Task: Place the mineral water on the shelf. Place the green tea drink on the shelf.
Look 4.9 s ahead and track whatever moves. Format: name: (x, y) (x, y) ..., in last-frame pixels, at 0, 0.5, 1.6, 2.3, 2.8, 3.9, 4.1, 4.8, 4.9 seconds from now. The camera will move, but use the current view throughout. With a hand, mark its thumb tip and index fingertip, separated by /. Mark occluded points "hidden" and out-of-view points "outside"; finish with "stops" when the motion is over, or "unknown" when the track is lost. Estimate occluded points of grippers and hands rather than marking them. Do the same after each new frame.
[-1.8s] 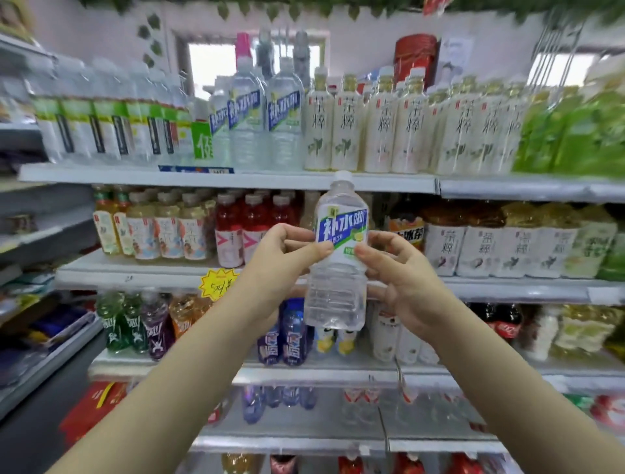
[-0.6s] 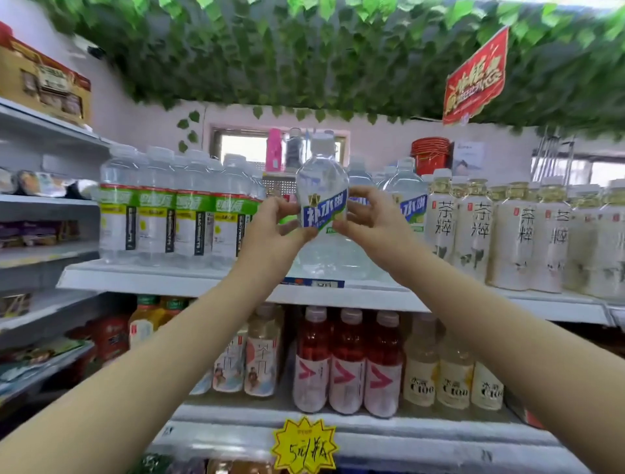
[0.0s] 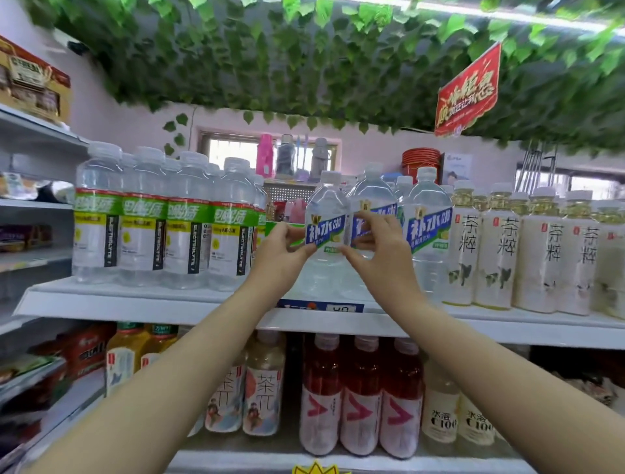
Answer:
left hand: (317, 242)/(309, 235) (328, 259)/(311, 232) (354, 250)/(322, 210) outside/(548, 240) outside outside outside unknown
right hand: (339, 247)/(354, 215) (352, 261)/(365, 222) (399, 272)/(421, 236) outside outside outside outside unknown

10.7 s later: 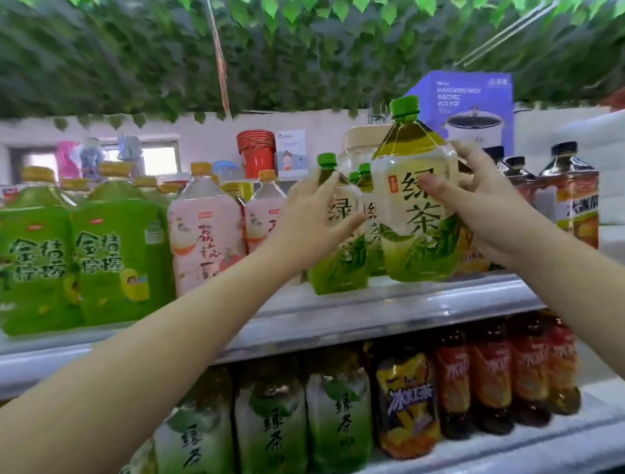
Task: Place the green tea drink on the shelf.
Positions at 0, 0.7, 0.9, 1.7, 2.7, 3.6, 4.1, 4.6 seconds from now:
green tea bottle with green cap: (417, 195) (396, 214) (395, 214) (391, 222) (391, 221) hidden hidden hidden
left hand: (365, 212)/(337, 167) (352, 228)/(332, 175) (352, 227)/(333, 176) (346, 272)/(337, 179) (359, 262)/(345, 180) outside unknown
right hand: (422, 178)/(429, 146) (399, 205)/(413, 155) (399, 205)/(402, 155) (400, 252)/(395, 166) (387, 243)/(390, 171) outside unknown

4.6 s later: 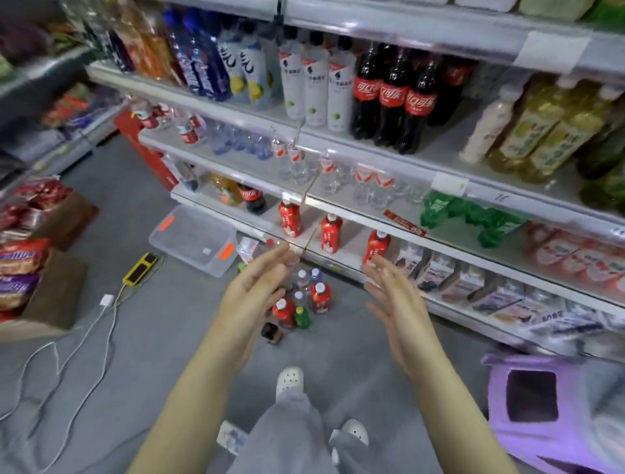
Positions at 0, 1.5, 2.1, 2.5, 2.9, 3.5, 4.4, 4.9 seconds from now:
pink lychee drink bottle with yellow cap: hidden (251, 302) (223, 288) (163, 219) (106, 130) outside hidden hidden
left hand: (285, 265)/(291, 244) (250, 307)/(251, 298) (222, 290)/(222, 282) (165, 218)/(164, 206) (82, 56)/(68, 42) unknown
right hand: (381, 269)/(371, 254) (257, 280)/(259, 283) (252, 270)/(247, 273) (175, 233)/(200, 216) (123, 163)/(154, 109) outside unknown

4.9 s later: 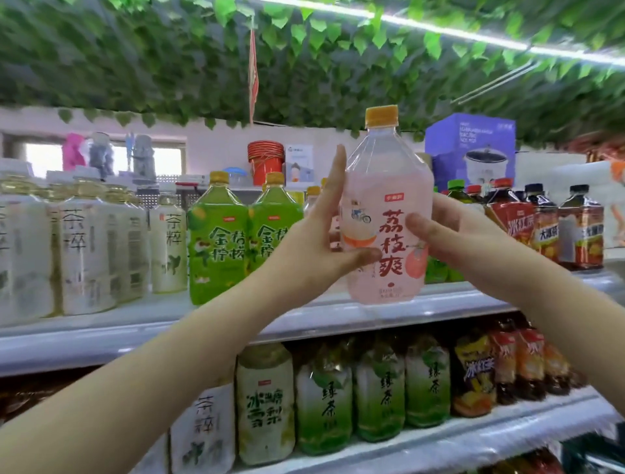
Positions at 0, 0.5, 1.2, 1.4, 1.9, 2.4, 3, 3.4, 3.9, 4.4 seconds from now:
pink lychee drink bottle with yellow cap: (385, 210) (405, 219) (391, 232) (391, 233) (384, 236) stops
left hand: (378, 252)/(339, 142) (404, 249)/(390, 172) (391, 251)/(371, 188) (396, 246)/(377, 185) (372, 246)/(365, 184) (356, 263)/(362, 193) (377, 250)/(350, 197) (311, 367)/(303, 334) outside unknown
right hand: (403, 217)/(388, 202) (421, 231)/(408, 206) (405, 241)/(403, 186) (403, 238)/(399, 186) (393, 260)/(389, 191) (384, 269)/(386, 197) (391, 228)/(406, 188) (356, 355)/(351, 320) outside outside

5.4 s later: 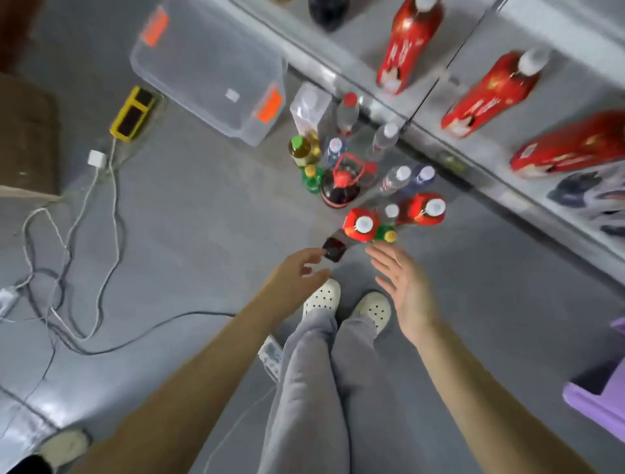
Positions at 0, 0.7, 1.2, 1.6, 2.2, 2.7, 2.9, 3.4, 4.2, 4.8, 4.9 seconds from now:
iced tea bottle with black cap: (334, 248) (330, 249) (313, 211) hidden hidden hidden hidden hidden hidden hidden hidden
left hand: (328, 270)/(325, 251) (329, 255)/(331, 240) (329, 272)/(362, 195) unknown
right hand: (394, 251)/(370, 241) (379, 235)/(359, 241) (416, 273)/(426, 203) unknown

